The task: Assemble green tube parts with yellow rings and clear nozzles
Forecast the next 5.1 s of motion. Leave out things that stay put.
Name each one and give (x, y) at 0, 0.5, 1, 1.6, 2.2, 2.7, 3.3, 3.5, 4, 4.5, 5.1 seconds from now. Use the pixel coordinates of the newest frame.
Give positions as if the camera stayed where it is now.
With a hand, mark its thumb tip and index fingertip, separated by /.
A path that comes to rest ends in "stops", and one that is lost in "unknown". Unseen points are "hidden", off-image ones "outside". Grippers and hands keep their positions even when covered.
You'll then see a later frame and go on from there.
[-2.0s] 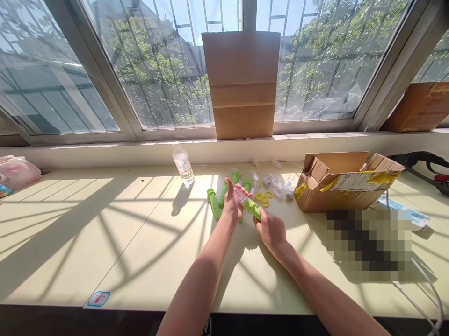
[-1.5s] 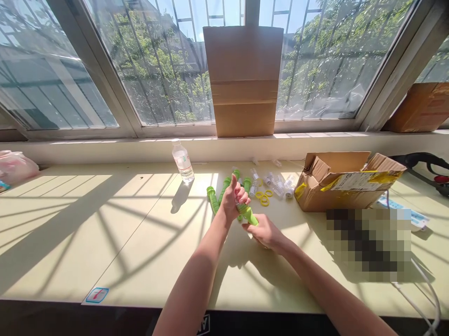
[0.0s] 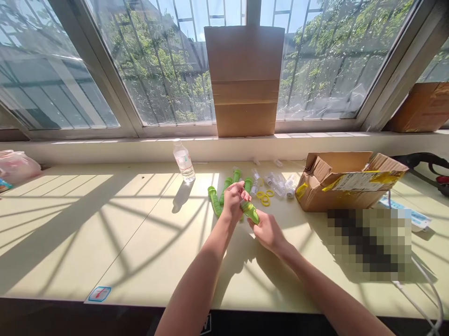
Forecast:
green tube with clear nozzle: (251, 212) (255, 209) (273, 211) (295, 206) stops
green ribbed tube: (240, 190) (240, 190) (240, 190) (240, 190) (240, 190) (240, 190) (239, 191) (243, 185) (249, 180) (258, 189) (247, 191)
left hand: (247, 178)/(239, 192) (247, 177)/(248, 192) (266, 202)/(257, 208) (247, 194)/(245, 201) (243, 192)/(244, 199) (242, 197)/(238, 197) (244, 200)/(243, 197) (248, 194)/(246, 189) (246, 190)/(244, 182) (248, 201)/(253, 191) (239, 204)/(240, 191)
right hand: (251, 221)/(255, 224) (250, 218)/(252, 215) (277, 216)/(266, 206) (276, 213)/(269, 218) (261, 224)/(256, 228) (265, 216)/(259, 219) (262, 205)/(261, 208) (259, 208)/(258, 212) (259, 208)/(258, 211) (259, 209)/(256, 211) (270, 206)/(267, 201)

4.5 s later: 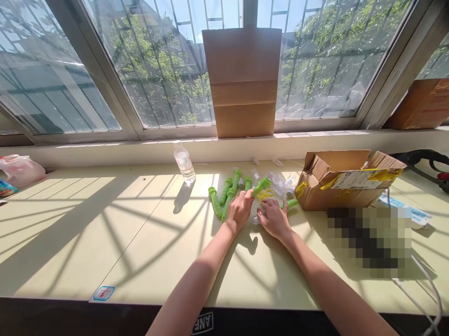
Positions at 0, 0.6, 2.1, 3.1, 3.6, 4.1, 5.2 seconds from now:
green ribbed tube: (258, 189) (247, 191) (257, 208) stops
left hand: (248, 201)/(253, 191) (240, 204)/(240, 191) (255, 214)/(247, 211) stops
right hand: (260, 209)/(257, 211) (271, 206)/(267, 201) (268, 202)/(269, 194) (266, 200)/(269, 195) (265, 200)/(268, 195) (266, 201)/(269, 193) (262, 203)/(266, 195)

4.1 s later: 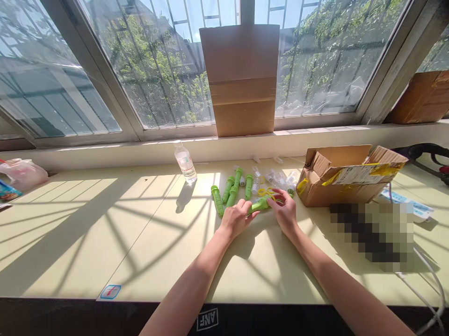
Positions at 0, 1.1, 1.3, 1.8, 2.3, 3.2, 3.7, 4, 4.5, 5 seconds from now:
right hand: (267, 198)/(270, 190) (263, 200)/(267, 192) (263, 201)/(267, 192) (263, 201)/(266, 192) (263, 203)/(265, 193) (261, 200)/(266, 194) (259, 201)/(266, 197) (261, 201)/(265, 197) (260, 202)/(266, 198) (259, 204)/(267, 200)

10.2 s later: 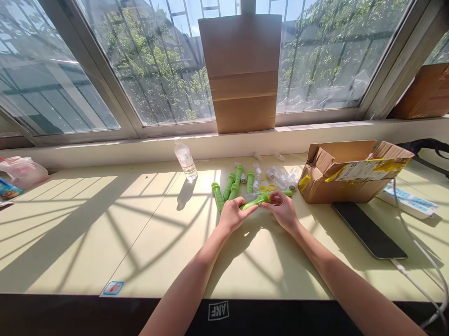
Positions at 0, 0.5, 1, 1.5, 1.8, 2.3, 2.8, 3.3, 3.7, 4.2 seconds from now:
left hand: (257, 207)/(247, 211) (258, 205)/(249, 210) (258, 205)/(250, 210) (257, 203)/(251, 211) (257, 206)/(250, 204) (252, 206)/(250, 201) (255, 205)/(251, 211) (253, 209)/(250, 201) (254, 206)/(250, 204) (256, 205)/(252, 208)

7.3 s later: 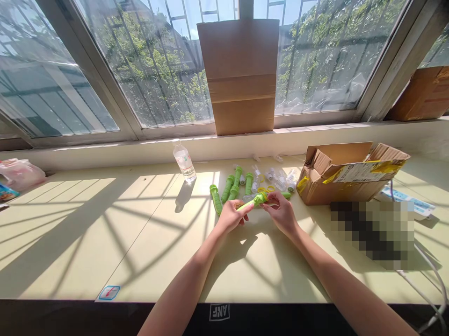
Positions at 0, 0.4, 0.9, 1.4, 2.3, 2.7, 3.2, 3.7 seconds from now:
left hand: (255, 204)/(251, 212) (256, 204)/(251, 213) (253, 208)/(247, 203) (252, 209)/(248, 206) (254, 207)/(248, 212) (254, 207)/(248, 212) (255, 207)/(249, 213) (245, 206)/(243, 201)

